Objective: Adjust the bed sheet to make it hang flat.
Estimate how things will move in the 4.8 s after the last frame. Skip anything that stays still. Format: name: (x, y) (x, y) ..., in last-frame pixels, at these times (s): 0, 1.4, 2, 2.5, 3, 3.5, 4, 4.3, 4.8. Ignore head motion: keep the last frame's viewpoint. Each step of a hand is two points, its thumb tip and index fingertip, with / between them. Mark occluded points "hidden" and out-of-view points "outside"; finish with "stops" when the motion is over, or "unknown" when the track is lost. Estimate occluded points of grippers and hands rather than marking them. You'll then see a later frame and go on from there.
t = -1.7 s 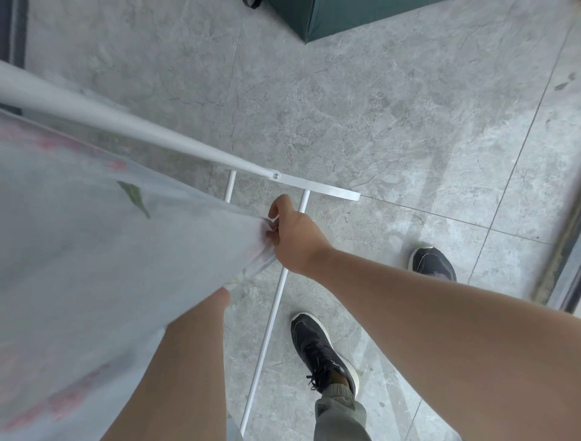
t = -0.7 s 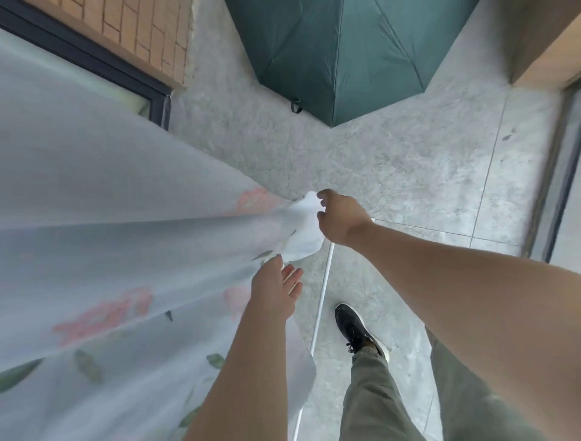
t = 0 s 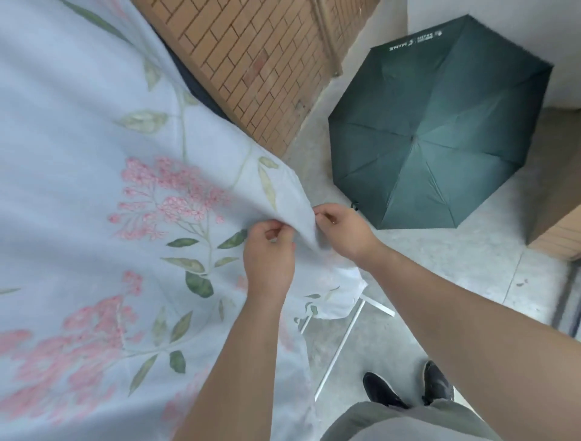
floral bed sheet: (136, 227) (108, 303) (138, 299) (153, 286) (167, 285) (218, 310) stops
left hand: (289, 222)/(286, 224) (275, 191)/(253, 196) (301, 213)/(311, 223) (330, 170)/(338, 202) (355, 179)/(333, 184) (342, 150)/(333, 158) (275, 155)/(279, 159) (215, 167)/(220, 168) (113, 205)/(119, 207)
right hand: (323, 216)/(307, 218) (264, 173)/(261, 183) (272, 108)/(264, 113) (303, 148)/(307, 147) (326, 158)/(323, 170) (317, 111)/(315, 121) (283, 102)/(281, 110) (216, 118)/(216, 124) (109, 173)/(112, 175)

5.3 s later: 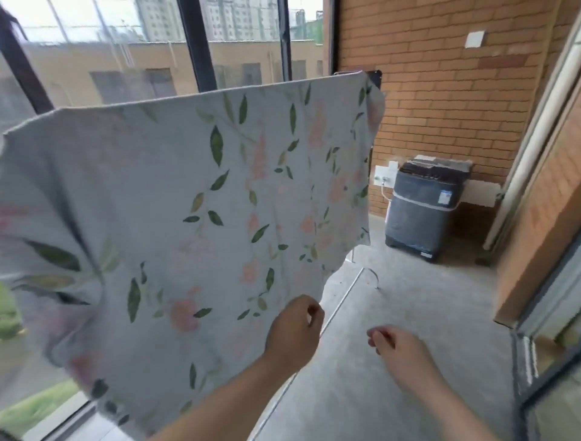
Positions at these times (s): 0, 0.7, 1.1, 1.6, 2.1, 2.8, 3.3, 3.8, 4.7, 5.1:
floral bed sheet: (209, 227) (209, 227) (209, 227) (289, 163) (279, 174) (258, 186) (255, 185) (229, 205) (168, 241) (148, 246)
left hand: (319, 309)/(318, 315) (282, 158)/(282, 160) (274, 108)/(270, 104) (244, 84)/(231, 93) (232, 89)/(219, 101) (175, 89)/(166, 114) (147, 90)/(132, 117) (147, 91)/(138, 119) outside outside
right hand: (374, 337)/(368, 343) (309, 171)/(305, 175) (302, 116)/(298, 120) (256, 78)/(246, 82) (244, 74)/(235, 92) (249, 80)/(247, 99) (257, 80)/(256, 94) (221, 76)/(219, 87) (57, 101)/(51, 114) (54, 95)/(71, 121)

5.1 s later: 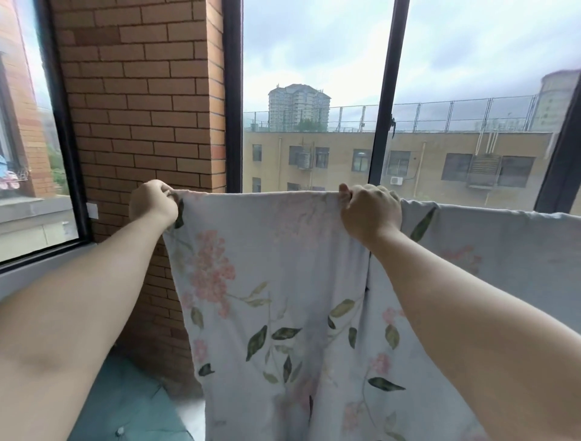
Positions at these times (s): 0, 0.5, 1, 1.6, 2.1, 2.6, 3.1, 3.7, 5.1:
floral bed sheet: (350, 318) (347, 319) (373, 324) (460, 334) (497, 342) (535, 349) outside outside outside
left hand: (164, 192)/(171, 197) (160, 210)/(165, 211) (304, 184)/(307, 184) (398, 182)/(381, 207) (390, 186)/(375, 209) (531, 201)/(495, 221) (557, 205)/(522, 229) (558, 204)/(533, 228) outside
right hand: (347, 184)/(352, 202) (343, 183)/(351, 203) (355, 170)/(353, 197) (467, 195)/(472, 221) (543, 200)/(541, 229) (577, 206)/(568, 227) outside outside outside

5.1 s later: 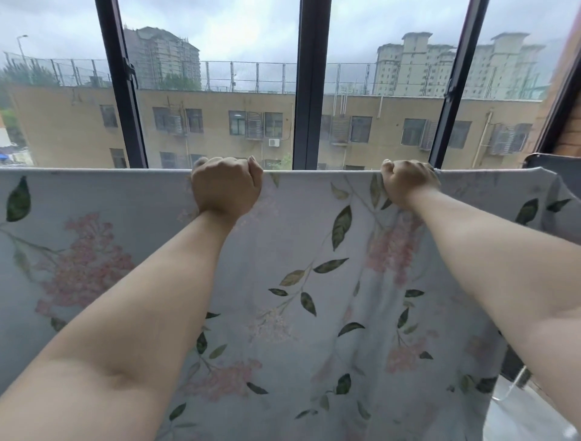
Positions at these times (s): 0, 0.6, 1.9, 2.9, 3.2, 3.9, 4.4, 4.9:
floral bed sheet: (277, 300) (347, 298) (420, 291) (469, 284) (456, 275) (503, 281) (514, 272) (512, 274)
left hand: (246, 163)/(236, 184) (364, 162)/(355, 185) (408, 161)/(384, 182) (486, 165)/(466, 185) (478, 161)/(463, 184) (556, 160)/(521, 175) (560, 161)/(531, 180) (559, 162)/(523, 181)
right hand: (389, 160)/(393, 178) (412, 162)/(408, 180) (513, 161)/(502, 177) (529, 161)/(518, 180) (552, 161)/(528, 168) (570, 172)/(547, 190) (577, 185)/(564, 199) (569, 210)/(580, 209)

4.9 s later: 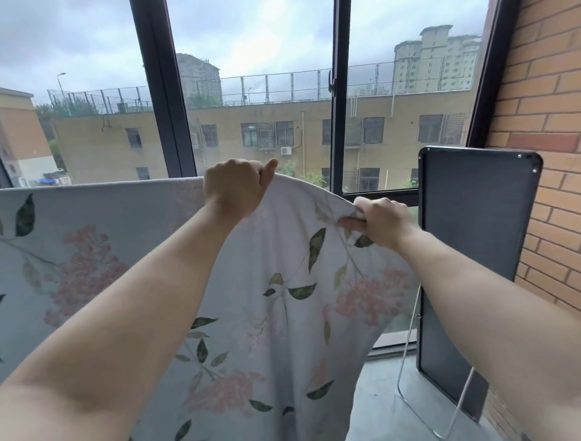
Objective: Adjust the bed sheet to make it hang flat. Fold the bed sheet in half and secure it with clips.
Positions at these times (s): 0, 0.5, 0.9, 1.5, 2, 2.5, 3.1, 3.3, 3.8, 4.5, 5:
floral bed sheet: (222, 309) (244, 311) (263, 312) (259, 308) (260, 303) (266, 302) (276, 304) (272, 308) (270, 278) (344, 280) (346, 275)
left hand: (273, 161)/(251, 187) (271, 164)/(259, 188) (266, 169)/(263, 184) (264, 165)/(264, 173) (264, 166)/(266, 176) (294, 174)/(286, 182) (307, 180)/(289, 191) (305, 183)/(292, 193) (393, 247)/(402, 234) (452, 248)/(436, 238) (392, 241)/(397, 234)
right hand: (340, 220)/(365, 218) (417, 235)/(419, 234) (449, 193)/(448, 202) (468, 158)/(468, 168) (469, 165)/(467, 177) (467, 177)/(469, 188) (472, 182)/(468, 194) (470, 186)/(468, 198) (466, 199)/(461, 209) (455, 232)/(447, 228) (407, 229)/(407, 228)

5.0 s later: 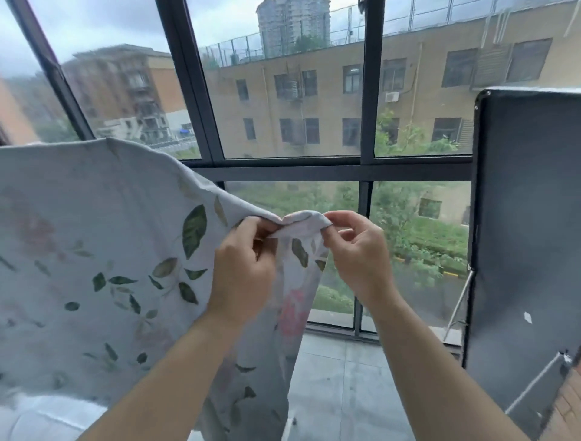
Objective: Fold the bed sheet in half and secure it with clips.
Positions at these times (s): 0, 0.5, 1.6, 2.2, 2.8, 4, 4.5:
floral bed sheet: (154, 273) (82, 217) (234, 212) (226, 208) (205, 204) (182, 192) (161, 193)
left hand: (272, 237)/(280, 230) (201, 196)/(197, 207) (195, 185)/(192, 192) (192, 197)/(201, 187) (147, 192)/(155, 168) (146, 144)/(121, 154) (107, 131)/(104, 124)
right hand: (323, 223)/(319, 222) (234, 168)/(225, 177) (218, 177)/(223, 172) (230, 168)/(210, 167) (194, 174)/(193, 156) (156, 137)/(144, 134) (132, 123)/(109, 116)

